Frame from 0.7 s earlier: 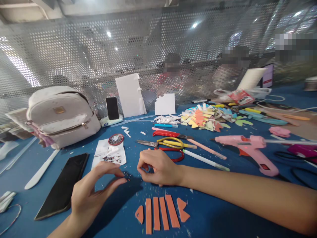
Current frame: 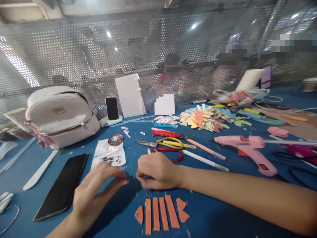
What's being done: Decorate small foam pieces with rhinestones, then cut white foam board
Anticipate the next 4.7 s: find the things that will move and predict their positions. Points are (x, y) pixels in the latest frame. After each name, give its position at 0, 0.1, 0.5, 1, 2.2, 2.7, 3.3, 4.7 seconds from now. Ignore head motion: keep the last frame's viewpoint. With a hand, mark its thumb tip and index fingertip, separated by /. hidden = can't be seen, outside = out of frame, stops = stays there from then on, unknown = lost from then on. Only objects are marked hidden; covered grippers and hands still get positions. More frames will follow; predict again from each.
thin clear beading thread: (133, 176) (134, 176) (131, 177) (131, 168) (134, 162) (135, 165) (134, 169) (132, 179)
left hand: (123, 178)/(124, 172) (125, 180)/(127, 175) (124, 172)/(129, 166) (122, 167)/(125, 159) (128, 169)/(127, 175) (124, 169)/(122, 170) (124, 172)/(121, 162) (129, 181)/(128, 167)
right hand: (139, 174)/(142, 179) (138, 176)/(140, 180) (132, 183)/(132, 177) (132, 166)/(134, 166) (137, 159)/(139, 161) (139, 164)/(142, 165) (139, 167)/(143, 169) (134, 180)/(136, 183)

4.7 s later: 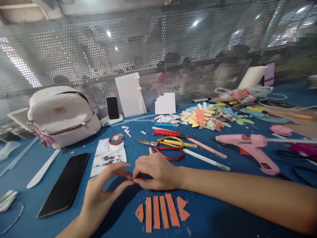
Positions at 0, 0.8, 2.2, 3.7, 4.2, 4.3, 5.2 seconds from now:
thin clear beading thread: (133, 178) (135, 174) (136, 172) (135, 174) (132, 177) (132, 175) (132, 163)
left hand: (130, 179)/(128, 166) (124, 177)/(119, 161) (121, 174)/(118, 160) (121, 174)/(122, 165) (126, 174)/(129, 165) (126, 172)/(130, 162) (128, 175)/(128, 176)
right hand: (134, 178)/(136, 181) (141, 171)/(145, 173) (141, 169)/(144, 172) (141, 172)/(144, 176) (135, 179)/(137, 181) (132, 185)/(133, 180) (133, 159)/(135, 162)

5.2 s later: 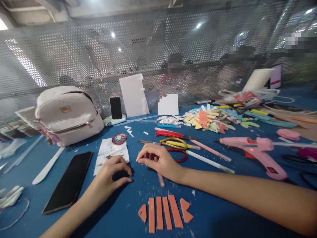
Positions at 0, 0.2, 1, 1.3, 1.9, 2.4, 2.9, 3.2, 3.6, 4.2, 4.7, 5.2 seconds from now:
thin clear beading thread: (135, 163) (135, 163) (136, 165) (137, 168) (136, 170) (136, 171) (137, 170) (136, 170) (136, 170) (136, 173) (136, 174) (136, 166)
left hand: (131, 175)/(131, 176) (131, 174)/(130, 177) (128, 169)/(126, 169) (128, 171)/(126, 164) (128, 173)/(127, 166) (129, 173)/(127, 165) (128, 173)/(127, 165) (128, 172)/(126, 163) (128, 172)/(126, 163) (127, 173)/(127, 164) (129, 175)/(128, 169) (126, 168)/(126, 161)
right hand: (137, 159)/(138, 162) (136, 160)/(138, 163) (140, 162)/(142, 164) (142, 166)/(144, 169) (143, 168)/(146, 172) (143, 168)/(147, 173) (143, 168)/(146, 173) (143, 168)/(146, 173) (143, 169)/(146, 172) (142, 172)/(145, 175) (142, 173)/(143, 176) (142, 165)/(143, 167)

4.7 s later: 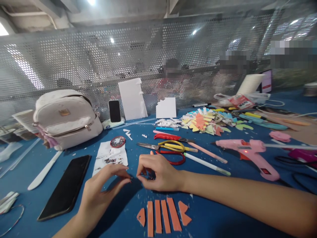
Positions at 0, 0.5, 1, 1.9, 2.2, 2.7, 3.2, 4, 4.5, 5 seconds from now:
thin clear beading thread: (135, 177) (134, 169) (135, 174) (134, 176) (134, 177) (134, 177) (134, 177) (135, 166) (134, 166) (134, 172)
left hand: (127, 178)/(126, 172) (124, 171)/(124, 164) (127, 177)/(127, 169) (128, 178)/(128, 168) (128, 179)/(130, 170) (130, 172)/(134, 164) (132, 172)/(133, 162) (133, 174)/(133, 177) (128, 169)/(129, 174) (126, 170)/(124, 164)
right hand: (140, 176)/(141, 179) (141, 168)/(141, 170) (142, 172)/(145, 176) (141, 173)/(143, 177) (139, 176)/(141, 179) (137, 179)/(137, 179) (134, 179)/(134, 178) (136, 163)/(138, 165) (137, 163)/(138, 165) (139, 171)/(141, 171)

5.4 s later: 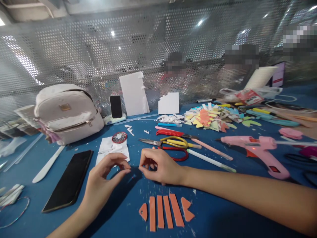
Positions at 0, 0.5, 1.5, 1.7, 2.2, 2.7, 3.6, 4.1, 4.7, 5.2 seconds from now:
left hand: (128, 167)/(125, 159) (128, 168)/(126, 161) (127, 169)/(127, 163) (126, 168)/(127, 162) (127, 168)/(127, 162) (128, 171)/(128, 166) (131, 174)/(129, 159) (127, 173)/(120, 155) (127, 174)/(119, 156) (127, 173)/(121, 158)
right hand: (141, 169)/(144, 169) (141, 169)/(145, 169) (142, 170)/(145, 171) (142, 170)/(145, 171) (143, 169)/(146, 171) (141, 172)/(144, 173) (141, 175)/(143, 175) stops

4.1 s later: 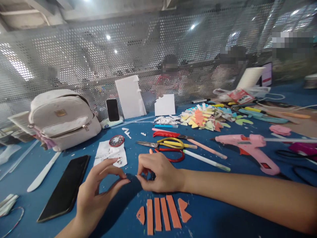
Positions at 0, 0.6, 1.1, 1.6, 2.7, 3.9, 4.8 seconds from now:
left hand: (124, 176)/(116, 158) (123, 177)/(115, 160) (124, 177)/(117, 161) (123, 176)/(117, 160) (124, 176)/(118, 160) (123, 175)/(120, 163) (123, 177)/(125, 166)

